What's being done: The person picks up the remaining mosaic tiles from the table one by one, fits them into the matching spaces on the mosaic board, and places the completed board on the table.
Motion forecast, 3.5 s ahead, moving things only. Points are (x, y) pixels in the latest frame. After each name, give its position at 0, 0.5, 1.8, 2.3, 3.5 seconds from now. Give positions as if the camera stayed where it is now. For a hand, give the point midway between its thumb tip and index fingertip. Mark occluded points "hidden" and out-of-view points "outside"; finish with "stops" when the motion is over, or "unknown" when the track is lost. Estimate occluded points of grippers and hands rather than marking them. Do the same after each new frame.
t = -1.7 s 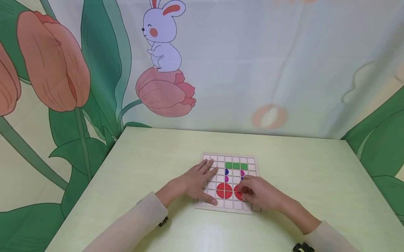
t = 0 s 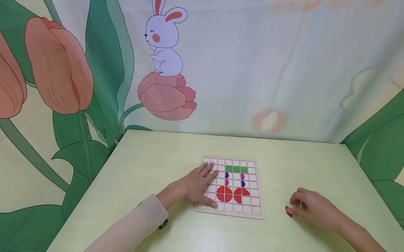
red quarter-circle mosaic tile: (288, 211) (288, 210) (249, 194) (250, 195) (246, 199)
right hand: (282, 204) (282, 206) (246, 190) (242, 192) (242, 194)

